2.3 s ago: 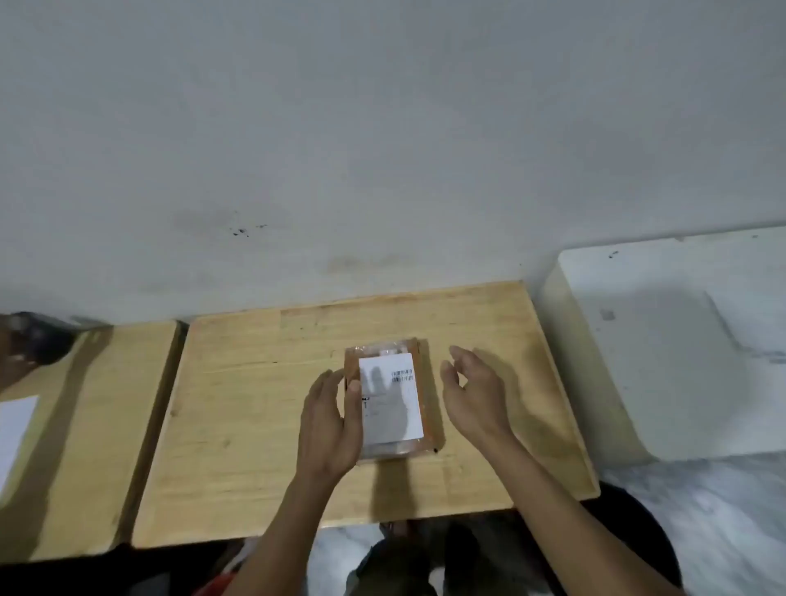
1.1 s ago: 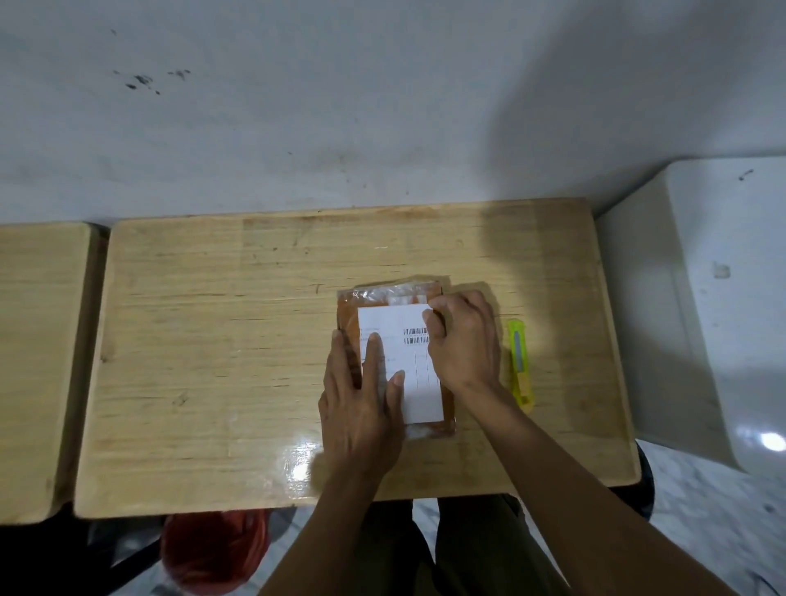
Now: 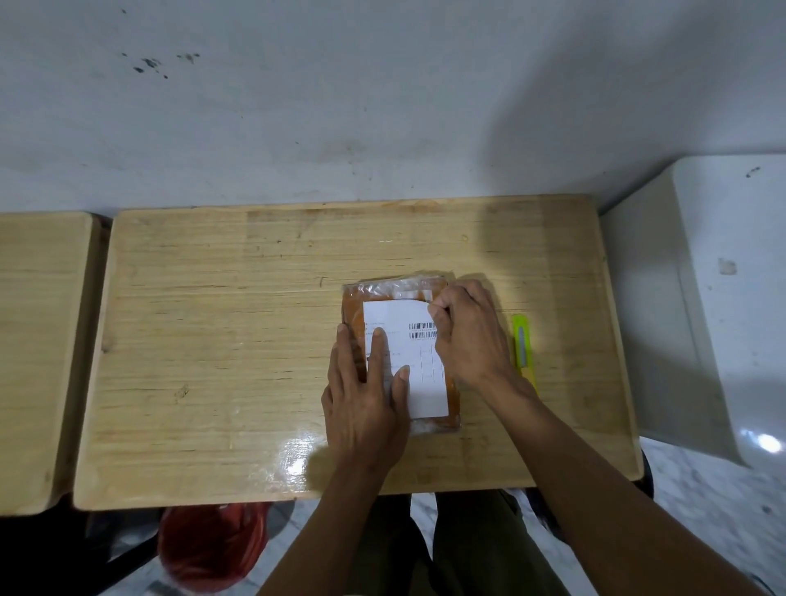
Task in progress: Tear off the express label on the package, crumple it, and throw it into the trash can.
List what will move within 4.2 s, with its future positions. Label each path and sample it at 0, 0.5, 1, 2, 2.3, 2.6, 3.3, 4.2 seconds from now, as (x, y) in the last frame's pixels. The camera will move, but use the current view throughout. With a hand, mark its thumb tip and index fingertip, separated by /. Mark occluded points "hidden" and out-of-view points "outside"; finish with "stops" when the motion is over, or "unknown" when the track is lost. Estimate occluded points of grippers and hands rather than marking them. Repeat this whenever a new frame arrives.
white express label: (407, 358) (407, 359) (409, 363) (409, 365) (412, 365) (411, 364) (411, 364) (415, 373)
left hand: (402, 373)/(374, 332) (403, 372)/(380, 326) (405, 377)/(381, 333) (400, 379)/(366, 342) (402, 380)/(366, 343) (402, 382)/(366, 347) (402, 381)/(365, 345) (404, 379)/(361, 337)
right hand: (436, 308)/(439, 314) (435, 308)/(442, 319) (428, 320)/(429, 329) (427, 333)/(435, 338) (431, 335)/(439, 346) (429, 308)/(437, 307) (431, 315)/(424, 309) (424, 340)/(429, 351)

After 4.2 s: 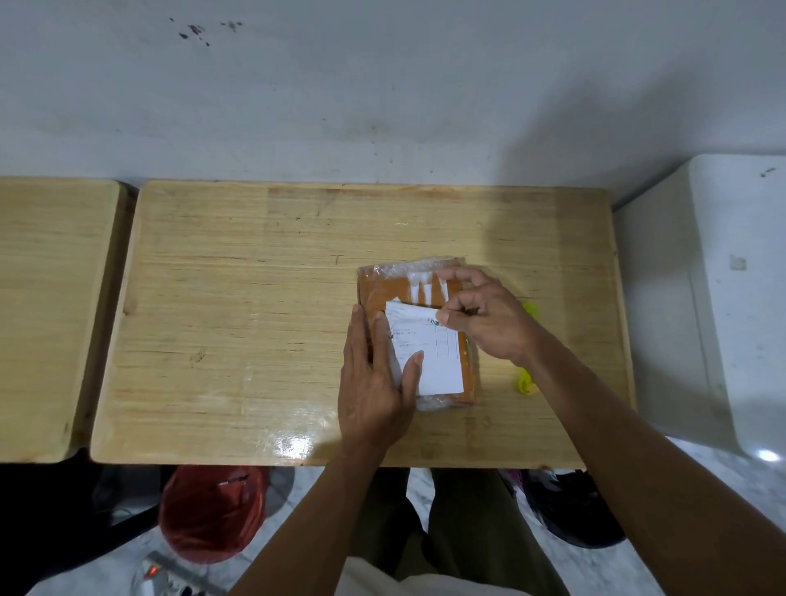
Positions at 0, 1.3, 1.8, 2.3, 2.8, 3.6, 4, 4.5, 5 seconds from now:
white express label: (425, 348) (438, 280) (444, 322) (460, 285) (439, 323) (486, 284) (452, 280) (480, 307) (747, 329)
left hand: (414, 353)/(374, 311) (396, 365)/(360, 306) (431, 294)/(412, 222) (434, 263)/(425, 262) (427, 240)/(426, 258) (487, 186)/(493, 200) (434, 187)/(446, 198) (468, 209)/(470, 230) (741, 298)/(766, 310)
right hand: (436, 316)/(440, 326) (501, 255)/(493, 274) (494, 278)/(494, 314) (505, 270)/(490, 248) (477, 255)/(478, 260) (527, 195)/(509, 215) (486, 181)/(467, 201) (529, 199)/(514, 211) (769, 298)/(747, 333)

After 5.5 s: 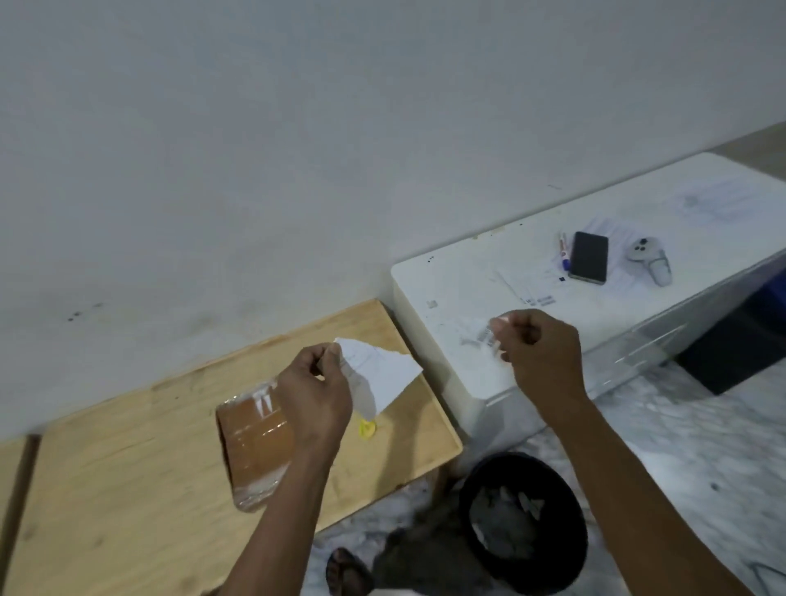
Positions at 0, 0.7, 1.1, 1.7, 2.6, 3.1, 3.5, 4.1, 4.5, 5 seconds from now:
white express label: (375, 372) (506, 424) (488, 408) (436, 386) (537, 481) (558, 471) (558, 475) (565, 482) hidden hidden
torn white label scrap: (481, 335) hidden hidden (534, 417) (602, 517) (591, 493) (586, 492) hidden hidden hidden
left hand: (328, 347)/(339, 352) (494, 393)/(492, 403) (472, 381)/(473, 389) (418, 378)/(414, 368) (529, 478)/(529, 464) (550, 478)/(545, 472) (542, 476)/(545, 470) (558, 486)/(542, 450) (575, 469)/(555, 447) (478, 477)/(464, 447)
right hand: (494, 321)/(497, 326) (525, 395)/(522, 391) (506, 381)/(504, 384) (545, 386)/(547, 390) (614, 502)/(607, 509) (598, 485)/(597, 491) (582, 483)/(588, 488) (588, 492)/(590, 493) (617, 482)/(621, 482) (569, 478)/(568, 464)

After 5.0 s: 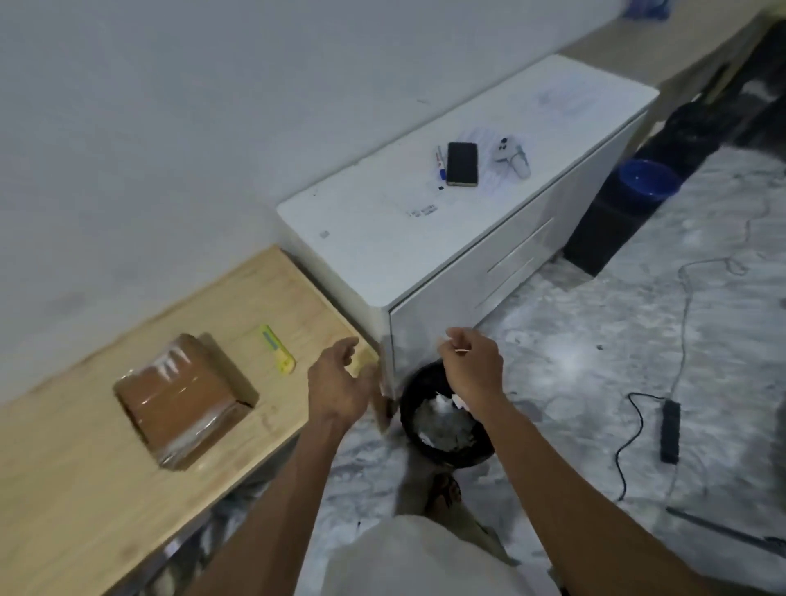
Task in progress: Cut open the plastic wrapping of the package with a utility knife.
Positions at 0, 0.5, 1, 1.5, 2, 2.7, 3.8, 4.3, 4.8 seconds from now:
yellow-green utility knife: (279, 349) (279, 349) (279, 349) (270, 342) (274, 351) (231, 343) (152, 354) (139, 363) (141, 365)
left hand: (371, 362)/(357, 342) (173, 523)/(160, 507) (157, 436)/(131, 437) (192, 377)/(137, 391) (200, 382)/(147, 392) (209, 381)/(148, 398) (200, 381)/(147, 400) (198, 380)/(150, 401) (198, 381)/(153, 403)
right hand: (446, 341)/(447, 332) (259, 451)/(269, 428) (247, 368)/(255, 356) (259, 346)/(267, 330) (263, 362)/(268, 346) (219, 342)/(215, 340) (157, 344)/(133, 347) (151, 350)/(119, 352) (154, 350)/(119, 353)

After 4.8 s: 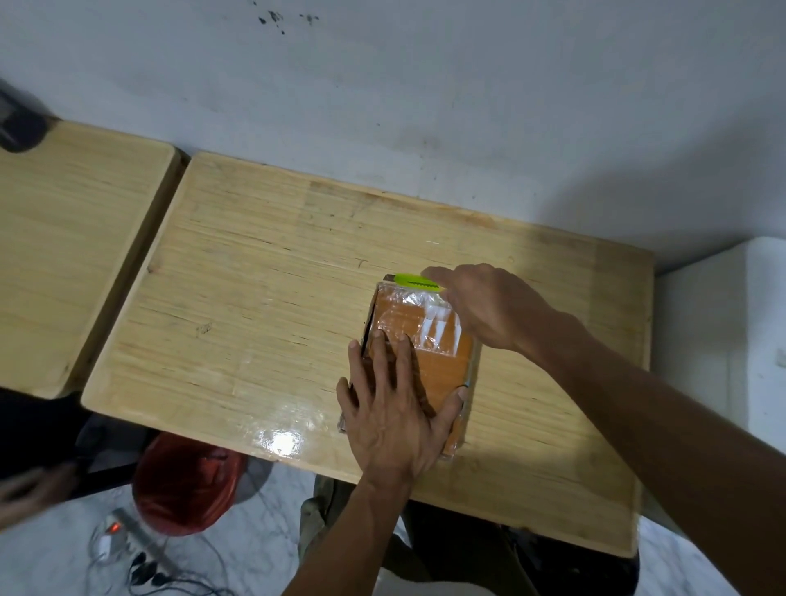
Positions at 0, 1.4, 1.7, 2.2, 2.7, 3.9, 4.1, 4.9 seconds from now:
brown plastic-wrapped package: (413, 365) (413, 365) (413, 365) (413, 365) (413, 365) (413, 365) (413, 365) (396, 371)
yellow-green utility knife: (420, 284) (417, 286) (427, 287) (445, 290) (471, 297) (526, 401) (499, 426) (475, 359)
left hand: (461, 389)/(397, 341) (461, 388)/(398, 341) (461, 387)/(397, 340) (471, 392)/(398, 338) (468, 392)/(398, 338) (443, 371)/(402, 319) (433, 327)/(413, 278) (374, 381)/(353, 323)
right hand: (451, 297)/(422, 265) (454, 294)/(426, 263) (462, 299)/(441, 269) (476, 311)/(458, 274) (502, 311)/(480, 279) (500, 415)/(504, 401) (472, 439)/(475, 433) (463, 372)/(474, 363)

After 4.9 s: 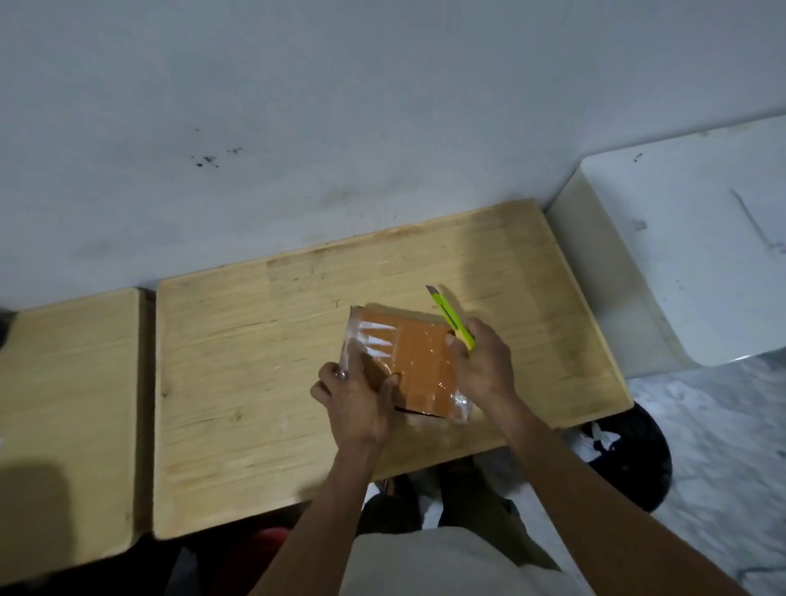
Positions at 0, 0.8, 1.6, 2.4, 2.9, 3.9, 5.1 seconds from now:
yellow-green utility knife: (454, 321) (486, 342) (467, 329) (465, 334) (469, 347) (481, 389) (505, 405)
left hand: (394, 377)/(357, 343) (416, 358)/(378, 321) (416, 357)/(384, 321) (418, 352)/(386, 319) (417, 354)/(385, 321) stops
right hand: (452, 334)/(456, 326) (484, 355)/(488, 331) (471, 345)/(474, 319) (461, 363)/(473, 324) (471, 381)/(478, 340) (478, 424)/(491, 380) (505, 423)/(504, 392)

